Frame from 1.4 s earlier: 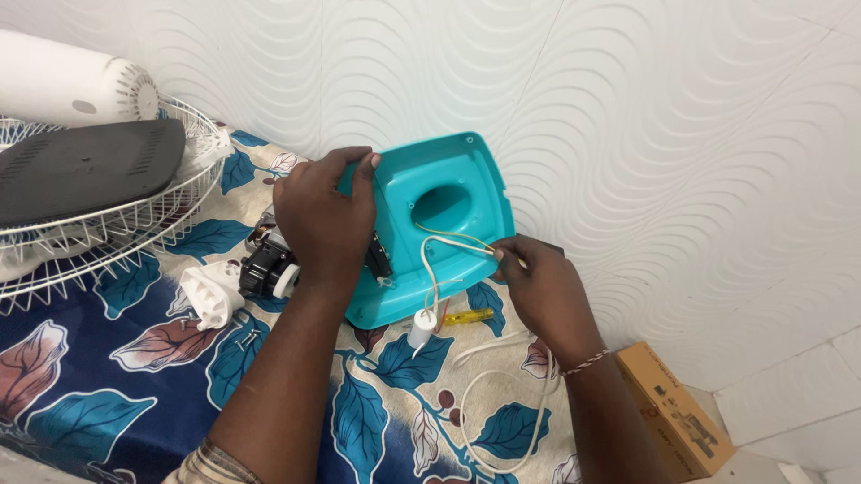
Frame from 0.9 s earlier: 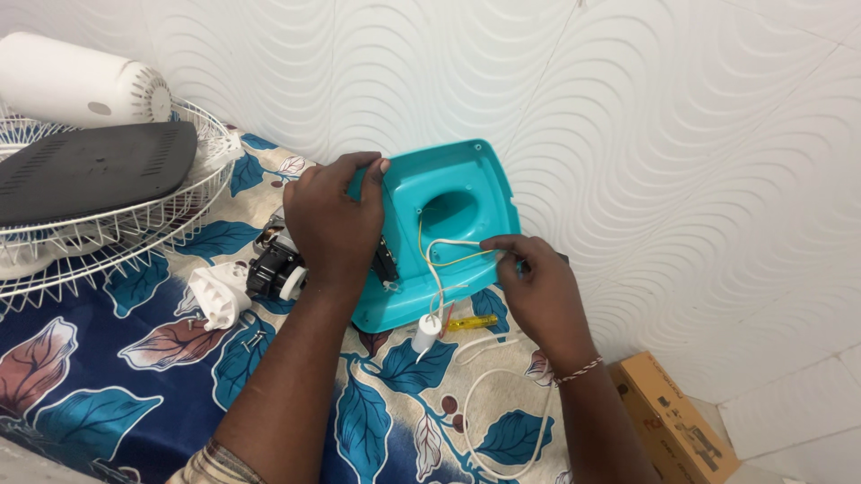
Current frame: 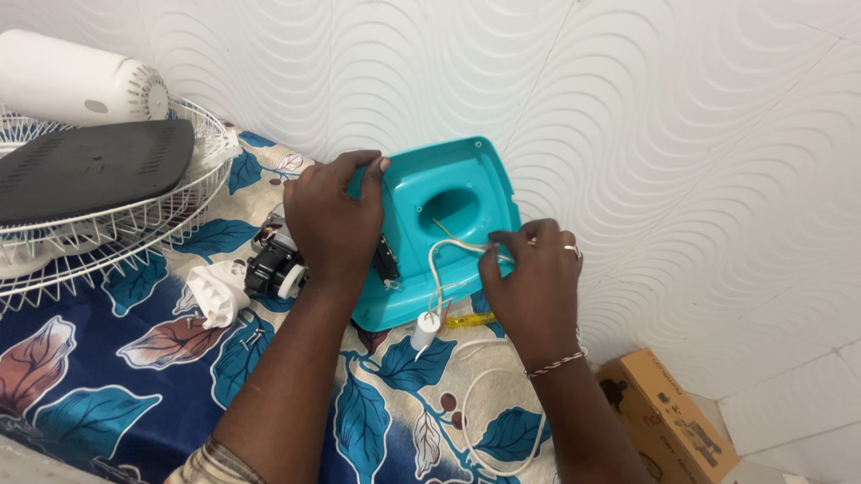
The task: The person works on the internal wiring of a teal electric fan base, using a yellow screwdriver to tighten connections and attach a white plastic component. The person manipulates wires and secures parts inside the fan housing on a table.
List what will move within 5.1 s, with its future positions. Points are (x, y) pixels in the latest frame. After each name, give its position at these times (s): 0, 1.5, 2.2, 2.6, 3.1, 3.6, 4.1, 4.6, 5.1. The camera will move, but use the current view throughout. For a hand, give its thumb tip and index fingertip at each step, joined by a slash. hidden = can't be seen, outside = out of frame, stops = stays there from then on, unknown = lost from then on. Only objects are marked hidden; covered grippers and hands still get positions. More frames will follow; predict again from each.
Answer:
white power cord: (498, 372) (493, 373) (487, 367) (486, 365) (482, 367) (479, 369) stops
thin yellow wire: (455, 238) (454, 233) (448, 223) (452, 209) (448, 223) (439, 232) (439, 235) (440, 222) (434, 222)
right hand: (492, 252)/(496, 242) (486, 243)/(483, 237) (473, 224)/(468, 220) (475, 217)/(475, 210) (471, 232)/(471, 226) (455, 241)/(462, 241) (460, 246)/(452, 237) (454, 234)/(457, 234) (443, 231)/(443, 227)

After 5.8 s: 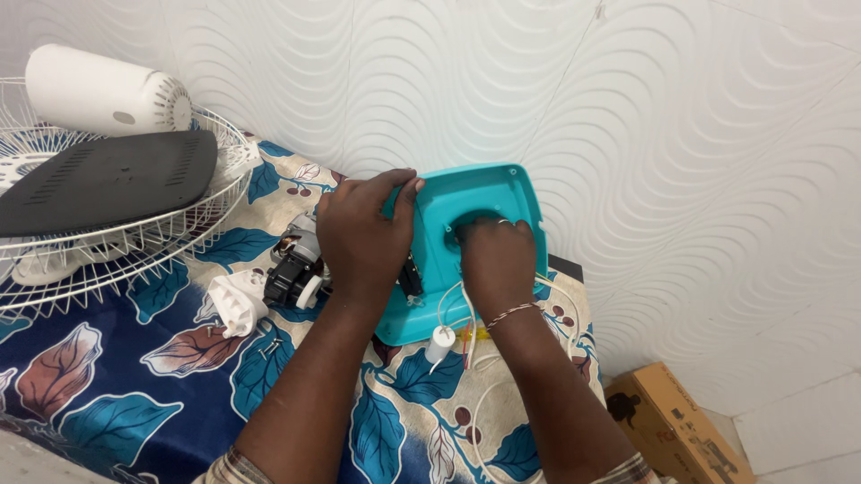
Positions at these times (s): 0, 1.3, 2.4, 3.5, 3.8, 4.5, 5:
teal plastic fan base: (456, 251) (476, 259) (514, 255) (519, 246) (520, 248) stops
white power cord: (492, 384) (503, 387) (523, 384) (537, 365) (526, 365) (509, 368) (505, 349)
thin yellow wire: hidden hidden hidden hidden hidden (383, 213) (367, 188)
left hand: (418, 183)/(412, 177) (412, 176)/(423, 200) (453, 229)/(454, 233) (417, 182)/(419, 185) (410, 182)/(411, 179) (361, 178)/(369, 175) (335, 167)/(337, 161)
right hand: (466, 238)/(463, 243) (495, 278)/(484, 261) (529, 292)/(520, 266) (539, 280)/(524, 257) (535, 277)/(532, 261) (549, 250)/(546, 238) (550, 257)/(549, 247)

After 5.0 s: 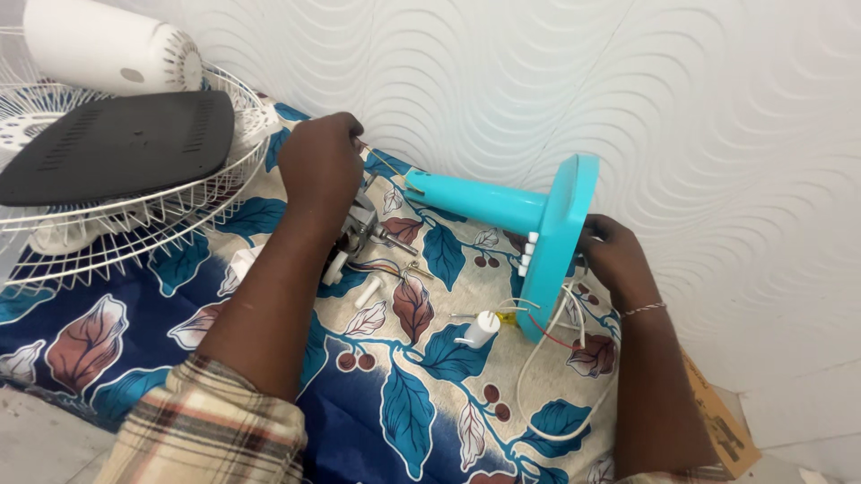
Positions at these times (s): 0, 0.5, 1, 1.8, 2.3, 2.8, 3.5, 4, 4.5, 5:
teal plastic fan base: (541, 234) (541, 234) (540, 232) (528, 229) (528, 229) (528, 229) (528, 229) (527, 217) (529, 197) (502, 209)
white cylindrical capacitor: (483, 328) (483, 328) (483, 328) (483, 328) (484, 328) (488, 329) (587, 224) (553, 236) (544, 225) (535, 213)
white power cord: (543, 339) (546, 336) (557, 338) (543, 344) (543, 344) (543, 344) (524, 353) (541, 369) (543, 383) (543, 383)
left hand: (354, 141)/(356, 133) (339, 137)/(342, 122) (335, 133)/(337, 125) (332, 121)/(329, 114) (347, 141)/(349, 134) (345, 127)/(342, 119) (521, 217)/(490, 158) (521, 246)/(502, 161) (605, 281)/(607, 240) (560, 229)/(562, 202)
right hand: (577, 238)/(574, 228) (577, 244)/(577, 230) (577, 230)/(571, 225) (624, 234)/(623, 256) (479, 339)/(493, 351) (471, 339)/(488, 347) (592, 212)/(580, 220) (567, 230)/(547, 226) (530, 254)/(531, 225) (554, 235)/(546, 227)

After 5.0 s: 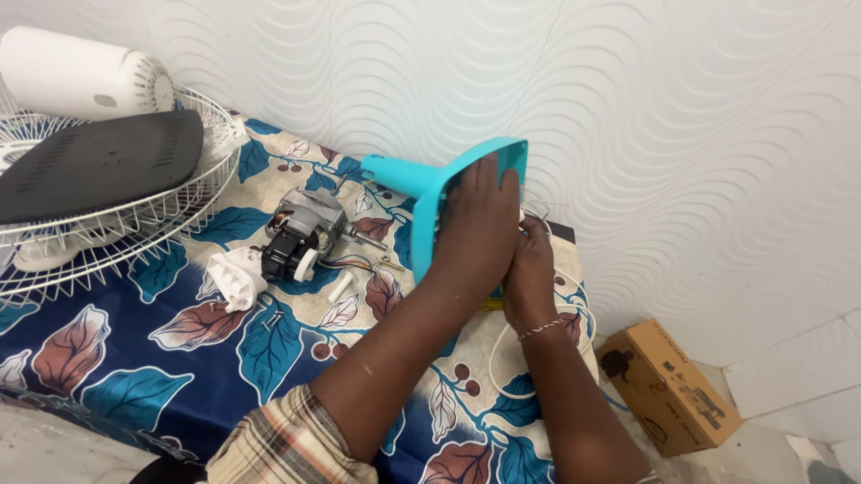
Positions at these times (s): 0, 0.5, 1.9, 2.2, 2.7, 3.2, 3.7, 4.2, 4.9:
teal plastic fan base: (457, 202) (434, 203) (441, 189) (442, 186) (446, 188) (450, 183) (446, 184) (449, 170) (428, 194)
white cylindrical capacitor: (495, 205) (487, 195) (486, 185) (487, 182) (495, 187) (494, 186) (494, 185) (493, 184) (490, 196)
small metal screw: hidden hidden hidden hidden hidden hidden hidden (350, 232) (513, 184)
left hand: (508, 216)/(507, 191) (454, 203)/(460, 176) (468, 197)/(464, 197) (459, 200)/(464, 194) (462, 208)/(471, 207) (464, 201)/(471, 202) (465, 206)/(470, 202) (469, 207)/(464, 194) (470, 195)/(473, 190)
right hand: (511, 223)/(506, 217) (490, 187)/(479, 193) (490, 197)/(475, 201) (504, 195)/(500, 219) (227, 298)/(228, 289) (212, 287)/(196, 284) (184, 291)/(189, 283) (365, 223)/(355, 210) (521, 186)/(529, 179)

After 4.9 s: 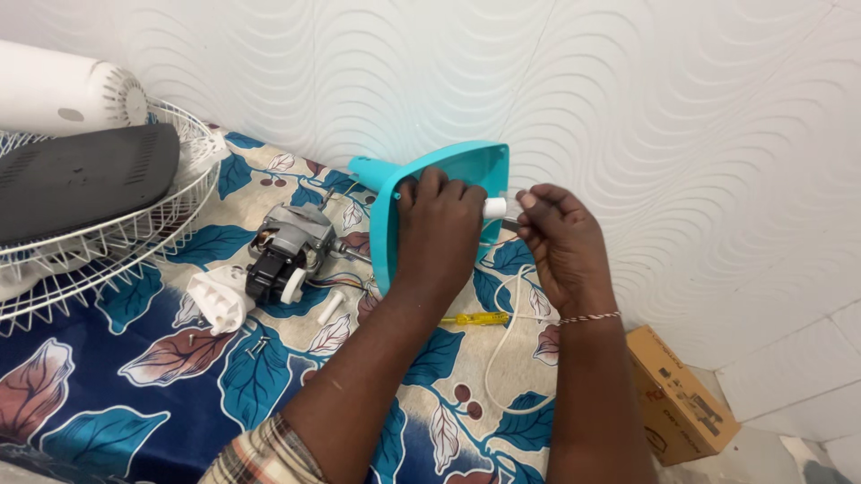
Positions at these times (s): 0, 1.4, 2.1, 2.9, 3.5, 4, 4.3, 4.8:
white cylindrical capacitor: (494, 208) (477, 209) (476, 217) hidden hidden hidden hidden hidden
small metal screw: (518, 196) (479, 198) (474, 201) (474, 198) hidden hidden hidden hidden
left hand: (475, 210)/(478, 204) (473, 198)/(469, 179) (470, 199)/(463, 178) (469, 205)/(464, 195) (464, 219)/(466, 205) stops
right hand: (527, 198)/(534, 190) (484, 205)/(481, 196) (479, 208)/(474, 200) (477, 207)/(480, 185) stops

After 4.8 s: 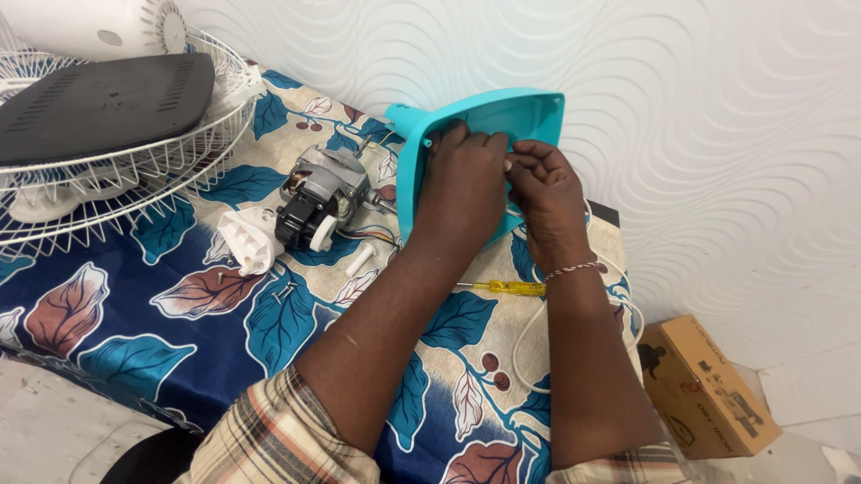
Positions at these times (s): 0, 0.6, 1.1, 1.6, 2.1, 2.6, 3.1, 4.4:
yellow screwdriver: (511, 286) (511, 286) (511, 286) (502, 275) (564, 187) (568, 189) (562, 189) (566, 181)
left hand: (497, 166)/(500, 161) (493, 167)/(499, 164) (492, 169)/(499, 165) (490, 169)/(496, 166) (489, 166)/(494, 168) (485, 167)/(489, 170) (479, 168)/(492, 161) (476, 162)/(488, 152)
right hand: (509, 165)/(517, 146) (504, 165)/(511, 151) (514, 244)/(511, 235) (510, 281)/(507, 268) (554, 196)/(565, 189) (569, 191)/(567, 181) (555, 189)/(561, 184) (569, 180)/(579, 179)

